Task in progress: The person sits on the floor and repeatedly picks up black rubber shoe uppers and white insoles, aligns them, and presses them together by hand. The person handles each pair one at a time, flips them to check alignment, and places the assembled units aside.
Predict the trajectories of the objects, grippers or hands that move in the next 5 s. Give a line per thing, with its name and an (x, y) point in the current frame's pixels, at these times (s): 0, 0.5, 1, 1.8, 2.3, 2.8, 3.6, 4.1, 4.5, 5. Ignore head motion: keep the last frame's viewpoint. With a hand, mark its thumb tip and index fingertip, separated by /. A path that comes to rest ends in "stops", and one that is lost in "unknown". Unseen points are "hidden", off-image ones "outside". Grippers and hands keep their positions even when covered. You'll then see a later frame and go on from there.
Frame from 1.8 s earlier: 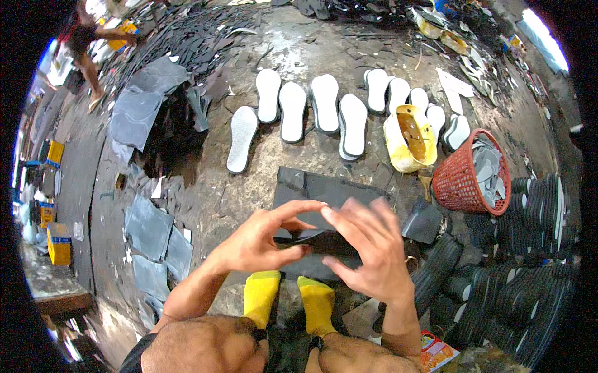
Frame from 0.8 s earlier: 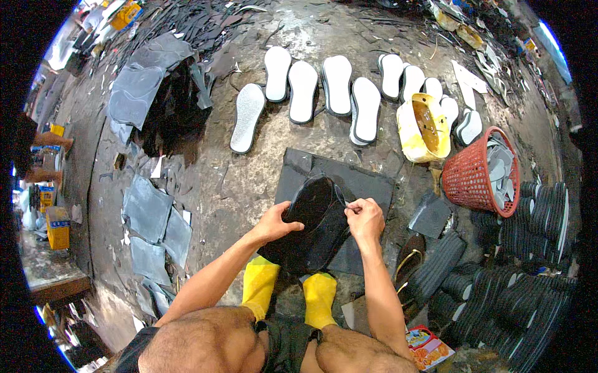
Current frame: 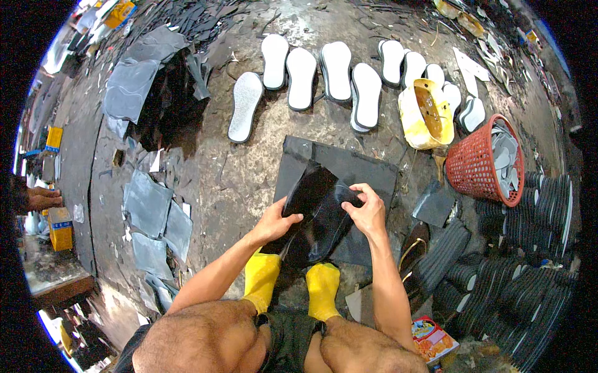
black rubber sheet with traced sole outlines: (313, 216) (311, 215) (309, 214) (324, 225) (320, 237) (295, 230) (267, 230) (273, 222) (274, 222) (310, 203)
left hand: (300, 219)/(301, 204) (298, 213)/(296, 199) (295, 211)/(294, 197) (306, 212)/(286, 157) (306, 221)/(315, 177) (274, 172)/(307, 153) (297, 204)/(311, 177) (294, 210)/(309, 184) (291, 215)/(306, 190) (279, 190)/(288, 173)
right hand: (344, 205)/(354, 187) (343, 203)/(355, 189) (334, 215)/(352, 208) (342, 211)/(347, 193) (342, 205)/(343, 180) (342, 195)/(357, 165) (329, 229)/(343, 221) (326, 225)/(351, 194) (325, 219)/(361, 183) (353, 199)/(353, 194)

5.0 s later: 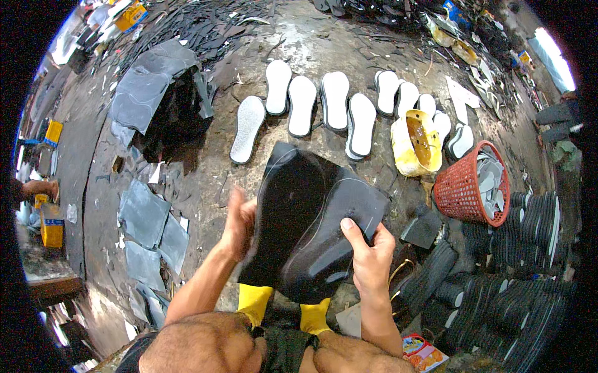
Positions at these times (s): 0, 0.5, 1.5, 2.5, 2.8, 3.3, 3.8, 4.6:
black rubber sheet with traced sole outlines: (308, 224) (318, 239) (321, 243) (304, 234) (279, 228) (274, 238) (273, 236) (276, 234)
left hand: (281, 211)/(288, 195) (305, 230)/(279, 163) (268, 200)/(281, 204) (284, 235)/(299, 179) (283, 211)/(287, 178) (297, 217)/(292, 182) (301, 220)/(292, 185) (299, 215)/(288, 179)
right hand: (347, 221)/(347, 216) (345, 228)/(347, 214) (363, 226)/(365, 210) (333, 213)/(340, 205) (338, 209)/(347, 189) (338, 216)/(345, 215) (337, 229)/(345, 222) (332, 236)/(351, 216)

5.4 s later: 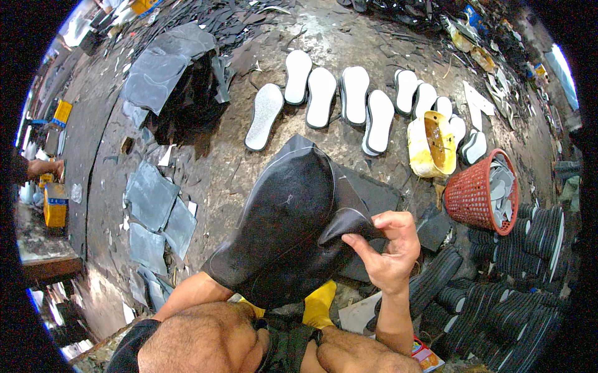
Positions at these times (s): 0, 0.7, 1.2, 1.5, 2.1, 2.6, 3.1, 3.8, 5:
black rubber sheet with traced sole outlines: (290, 224) (290, 227) (324, 224) (323, 242) (329, 258) (329, 217) (329, 219) (336, 223) (325, 223)
left hand: (315, 215)/(320, 177) (299, 199)/(294, 176) (305, 216)/(296, 191) (318, 218)/(299, 154) (324, 214)/(325, 202) (291, 233)/(283, 214) (328, 252)/(326, 220) (329, 254)/(327, 218) (311, 274)/(309, 237)
right hand: (345, 234)/(371, 220) (345, 221)/(391, 197) (354, 225)/(361, 210) (347, 236)/(354, 212) (344, 210)/(345, 208) (366, 191)/(370, 181) (349, 185)/(351, 182) (353, 193)/(360, 190) (336, 194)/(336, 178)

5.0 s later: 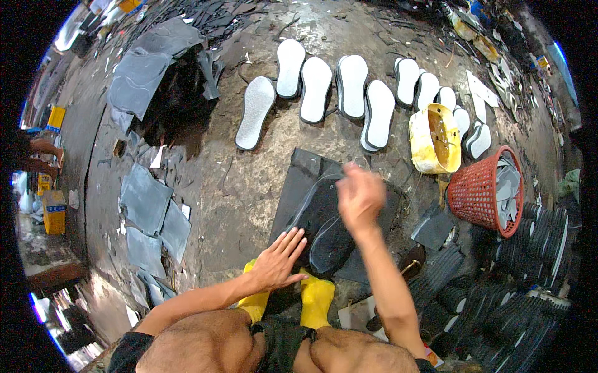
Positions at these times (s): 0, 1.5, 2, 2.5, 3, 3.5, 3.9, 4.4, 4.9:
black rubber sheet with traced sole outlines: (322, 224) (335, 220) (354, 178) (332, 189) (163, 55) (152, 64) stops
rubber sheet with gray and black sides: (145, 252) (145, 252) (145, 252) (145, 252) (145, 252) (145, 252) (136, 249) (123, 250) (299, 174)
left hand: (308, 277)/(306, 239) (317, 211)/(319, 204) (315, 263)/(311, 206) (270, 220)/(290, 225) (116, 103)/(141, 96) (181, 252)/(169, 250) (143, 256)/(143, 255) (109, 225)/(118, 214) (229, 148)/(238, 136)
right hand: (333, 193)/(334, 177) (355, 234)/(363, 222) (390, 212)/(400, 185) (334, 230)/(367, 174) (338, 224)/(360, 194) (347, 237)/(354, 215) (347, 238)/(353, 216) (288, 235)/(290, 203) (364, 200)/(367, 180)

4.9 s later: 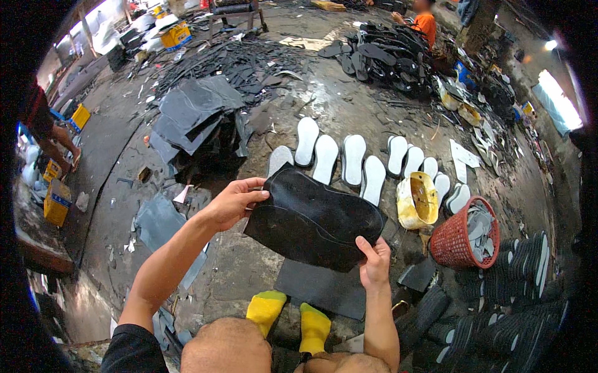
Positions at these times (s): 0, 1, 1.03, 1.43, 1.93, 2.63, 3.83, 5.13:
rubber sheet with gray and black sides: (313, 219) (317, 268) (317, 268) (324, 267) (324, 267) (325, 262) stops
white insole with dark underside: (459, 199) (459, 199) (459, 199) (459, 199) (459, 199) (459, 203) (443, 170) (322, 281)
left hand: (268, 192)/(273, 186) (271, 268)/(273, 258) (272, 266)/(273, 256) (285, 279)/(284, 267) (285, 283)/(278, 258) (268, 286)/(263, 271) (294, 250)/(293, 240) (284, 272)/(281, 267)
right hand: (359, 240)/(361, 226) (379, 249)/(378, 241) (383, 234)/(382, 226) (353, 172)/(360, 163) (446, 189)/(454, 190) (443, 208)/(454, 219) (420, 180)/(417, 170) (355, 289)/(360, 278)

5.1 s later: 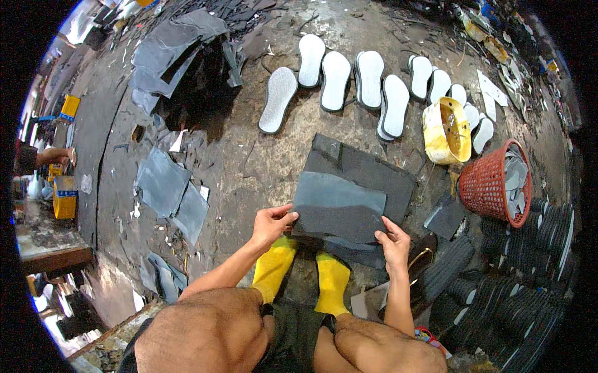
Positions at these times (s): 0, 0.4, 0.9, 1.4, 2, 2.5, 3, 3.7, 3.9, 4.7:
rubber sheet with gray and black sides: (339, 198) (339, 198) (339, 198) (339, 198) (344, 202) (343, 203) (343, 202) (340, 202) (345, 202) (385, 143)
white insole with dark underside: (338, 223) (335, 229) (335, 228) (336, 228) (340, 230) (340, 231) (345, 230) (355, 233) (365, 219) hidden
left hand: (295, 215)/(292, 208) (291, 222)/(289, 217) (291, 217)/(292, 213) (291, 218)/(292, 211) (296, 219)/(296, 214) (297, 223)/(296, 217) (309, 235)/(316, 223) (329, 237)/(339, 226) (330, 216)/(341, 202) (331, 170)/(350, 143)
right hand: (376, 232)/(382, 218) (373, 238)/(379, 228) (373, 237)/(379, 228) (374, 238)/(380, 229) (379, 238)/(385, 229) (379, 239)/(384, 230) (377, 238)/(383, 229) (385, 229)/(389, 225) (420, 202)/(424, 193) (410, 182)/(426, 149)

